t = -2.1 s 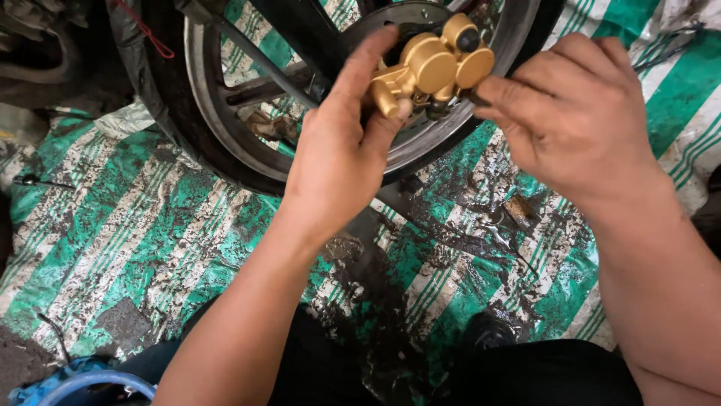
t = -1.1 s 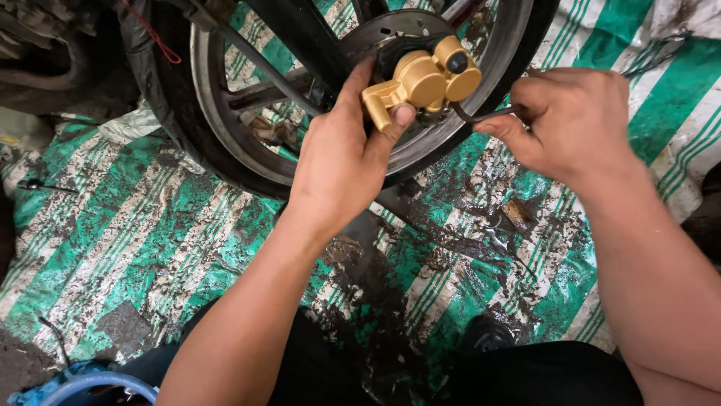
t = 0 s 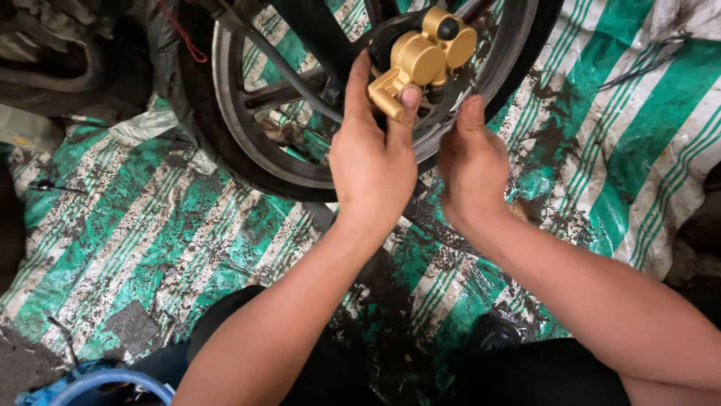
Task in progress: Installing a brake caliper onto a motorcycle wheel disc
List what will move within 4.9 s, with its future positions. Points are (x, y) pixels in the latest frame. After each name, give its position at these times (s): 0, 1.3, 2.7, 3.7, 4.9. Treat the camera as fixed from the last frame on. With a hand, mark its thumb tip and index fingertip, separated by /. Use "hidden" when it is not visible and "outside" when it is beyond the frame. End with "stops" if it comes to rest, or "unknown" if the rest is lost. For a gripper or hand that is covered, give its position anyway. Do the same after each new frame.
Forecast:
gold brake caliper: (421, 59) (430, 57) (424, 104) (380, 197) (444, 85)
black L-shaped hex key: (464, 96) (511, 87) hidden hidden (486, 129)
left hand: (411, 89)/(360, 54) (405, 86)/(376, 45) (415, 139)/(378, 81) (351, 205)/(358, 167) (420, 114)/(392, 35)
right hand: (475, 100)/(467, 157) (521, 88)/(515, 77) (485, 156)/(491, 158) (400, 250)/(402, 279) (486, 134)/(540, 140)

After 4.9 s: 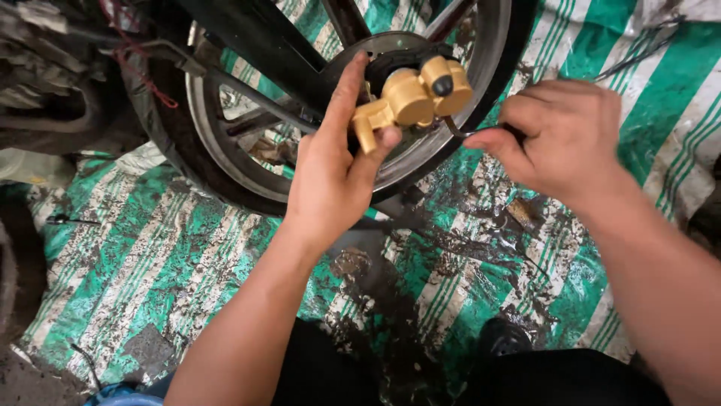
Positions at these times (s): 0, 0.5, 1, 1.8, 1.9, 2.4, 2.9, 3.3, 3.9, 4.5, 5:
gold brake caliper: (412, 98) (418, 89) (406, 59) (406, 55) (409, 60) (407, 68) (408, 72) (410, 79) (407, 53) (406, 47) (413, 70)
black L-shaped hex key: (466, 133) (462, 129) (454, 125) (438, 118) (425, 107) (415, 116) (434, 117) (438, 125) (421, 109) (414, 103) (475, 105)
left hand: (391, 128)/(358, 55) (396, 115)/(385, 69) (398, 90)/(370, 48) (392, 97)/(367, 34) (393, 103)/(371, 40) (390, 108)/(374, 44) (389, 111)/(373, 48) (390, 112)/(374, 61) (389, 97)/(365, 50) (390, 90)/(363, 38) (391, 104)/(374, 49)
right hand: (465, 139)/(523, 140) (471, 138)/(503, 163) (469, 93)/(448, 149) (457, 127)/(442, 112) (451, 118)/(431, 106) (486, 111)/(421, 100) (438, 118)/(489, 95) (434, 134)/(484, 133) (425, 121)/(431, 164) (411, 123)/(398, 131) (485, 117)/(482, 103)

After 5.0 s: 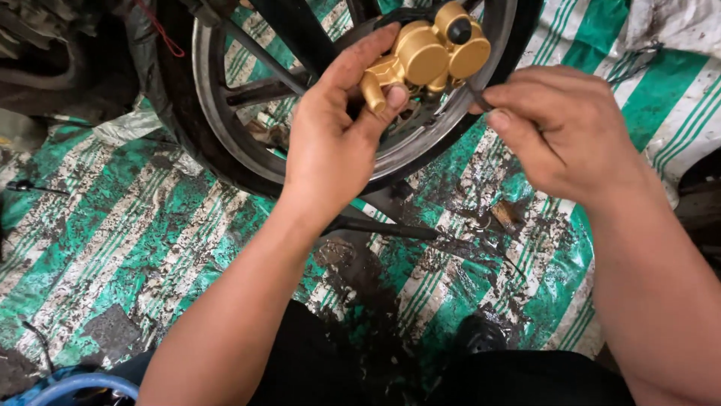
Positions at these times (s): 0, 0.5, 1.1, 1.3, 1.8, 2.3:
gold brake caliper: (428, 56) (425, 64) (419, 57) (420, 54) (422, 49) (410, 37)
black L-shaped hex key: (481, 100) (468, 98) (490, 91) (489, 85) (474, 87) (460, 63)
left hand: (403, 89)/(392, 32) (401, 94)/(396, 36) (393, 92)/(389, 35) (398, 88)/(385, 31) (402, 82)/(389, 50) (391, 74)/(373, 44)
right hand: (490, 113)/(487, 100) (486, 103)/(479, 98) (484, 98)/(561, 75) (475, 93)/(558, 72) (470, 102)/(521, 105) (466, 71)/(476, 124)

